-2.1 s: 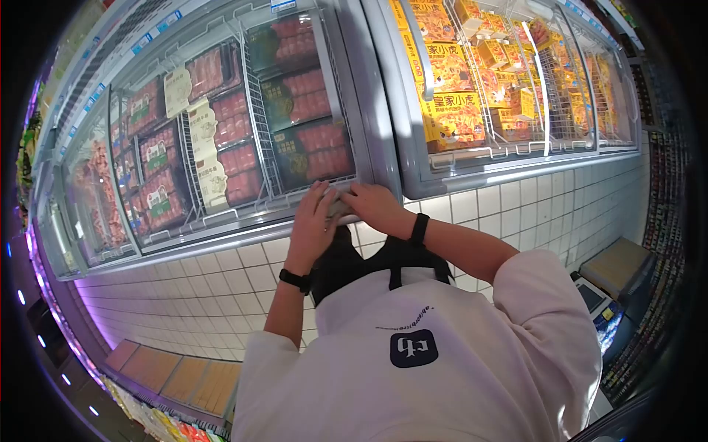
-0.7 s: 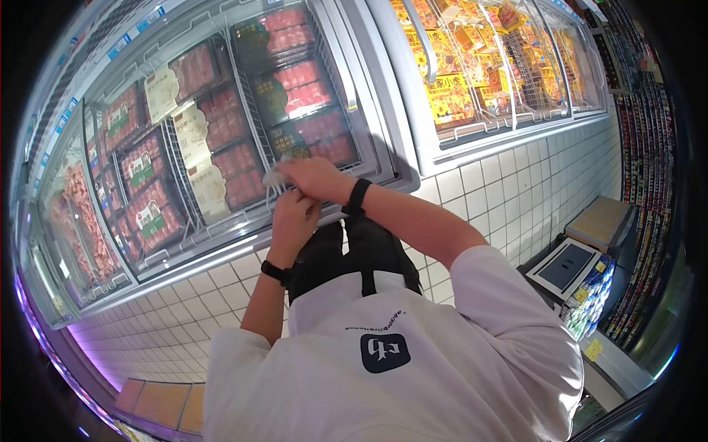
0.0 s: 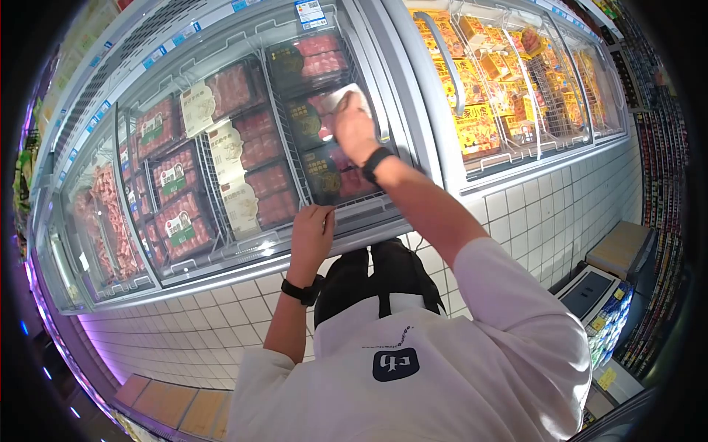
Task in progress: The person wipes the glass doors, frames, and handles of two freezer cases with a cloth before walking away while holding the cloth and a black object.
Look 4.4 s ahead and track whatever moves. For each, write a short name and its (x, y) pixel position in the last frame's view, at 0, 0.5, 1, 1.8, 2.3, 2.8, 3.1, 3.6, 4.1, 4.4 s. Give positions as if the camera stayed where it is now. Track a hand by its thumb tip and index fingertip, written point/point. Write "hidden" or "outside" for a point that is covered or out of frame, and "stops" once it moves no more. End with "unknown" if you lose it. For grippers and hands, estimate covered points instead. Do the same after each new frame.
white cleaning cloth: (341, 97) (381, 107) (380, 82) (378, 68) (363, 31) (377, 59) (479, 227) (621, 331) outside outside
left hand: (332, 215)/(332, 211) (337, 226)/(337, 222) (340, 196)/(332, 156) (340, 198)/(331, 158) (341, 199)/(332, 157) (342, 199)/(332, 157) (342, 198)/(330, 158) (330, 193)/(327, 170) (296, 22)/(292, 14) (320, 66)/(309, 43)
right hand: (343, 112)/(350, 99) (387, 130)/(390, 107) (384, 93)/(382, 89) (378, 80)/(380, 81) (367, 43)/(367, 41) (382, 71)/(376, 67) (482, 238)/(477, 233) (623, 334)/(624, 331) outside (352, 3)/(349, 1)

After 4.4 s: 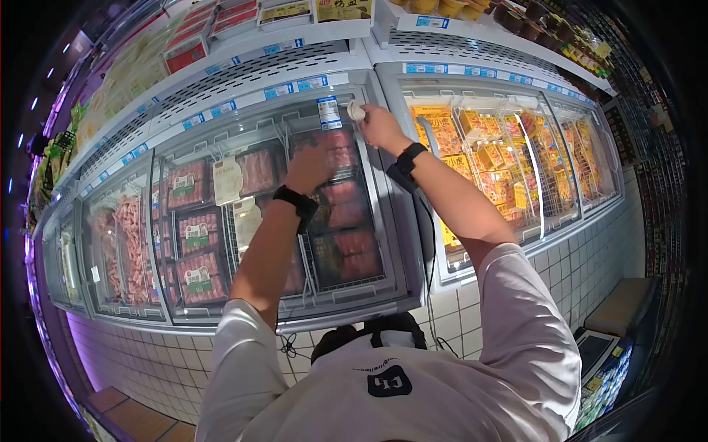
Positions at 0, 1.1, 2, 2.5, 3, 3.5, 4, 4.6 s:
white cleaning cloth: (356, 110) (337, 90) (311, 142) (328, 182) (335, 192) (347, 268) (351, 311) (318, 322)
right hand: (360, 121)/(358, 118) (345, 94)/(343, 90) (325, 146)/(311, 142) (344, 190)/(333, 183) (345, 202)/(336, 191) (357, 290)/(348, 283) (360, 319)/(351, 312) (444, 330)/(442, 328)

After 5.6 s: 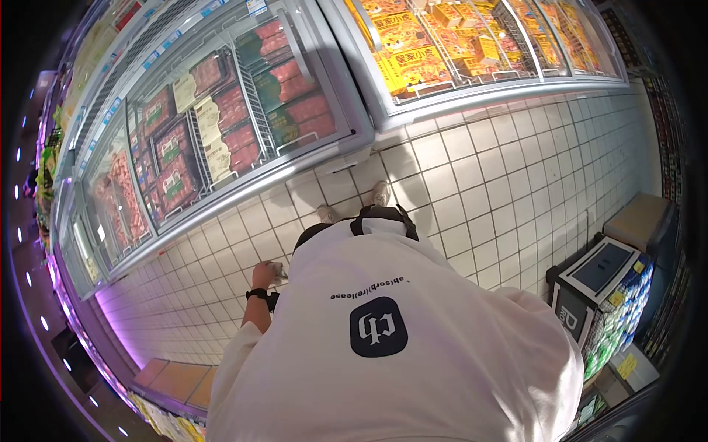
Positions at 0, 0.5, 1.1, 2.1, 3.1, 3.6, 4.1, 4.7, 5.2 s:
white cleaning cloth: (278, 272) (258, 227) hidden (354, 220) (491, 318) (466, 339) (467, 365) (454, 359) (482, 374)
left hand: (274, 267)/(275, 264) (261, 203)/(259, 215) (267, 248)/(263, 242) (365, 203)/(354, 204) (502, 208)/(497, 208) (548, 258)/(545, 255) (549, 298)/(548, 295) (562, 305)/(563, 307) (561, 306)/(563, 309)
right hand: (457, 285)/(455, 285) (486, 195)/(480, 205) (437, 217)/(440, 222) (474, 275)/(474, 269) (499, 319)/(491, 324) (474, 340)/(464, 342) (473, 368)/(463, 368) (459, 362)/(449, 361) (487, 376)/(484, 375)

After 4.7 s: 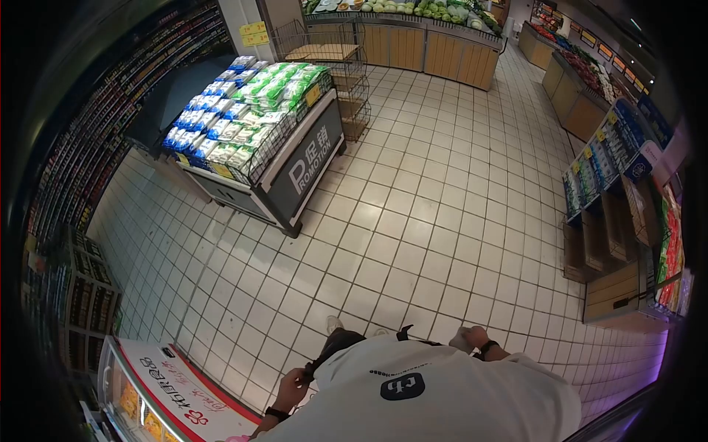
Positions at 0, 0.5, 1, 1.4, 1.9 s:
white cleaning cloth: (461, 340) (452, 304) (412, 285) (322, 327) (212, 331)
black handheld object: (308, 373) (313, 380) (292, 386) (295, 343) (196, 339)
left hand: (309, 382)/(308, 376) (312, 392)/(310, 384) (293, 401)/(289, 397) (290, 364)/(288, 360) (199, 346)/(188, 333)
right hand: (460, 336)/(467, 336) (448, 294)/(449, 290) (401, 275)/(400, 273) (295, 325)/(294, 325) (197, 326)/(196, 328)

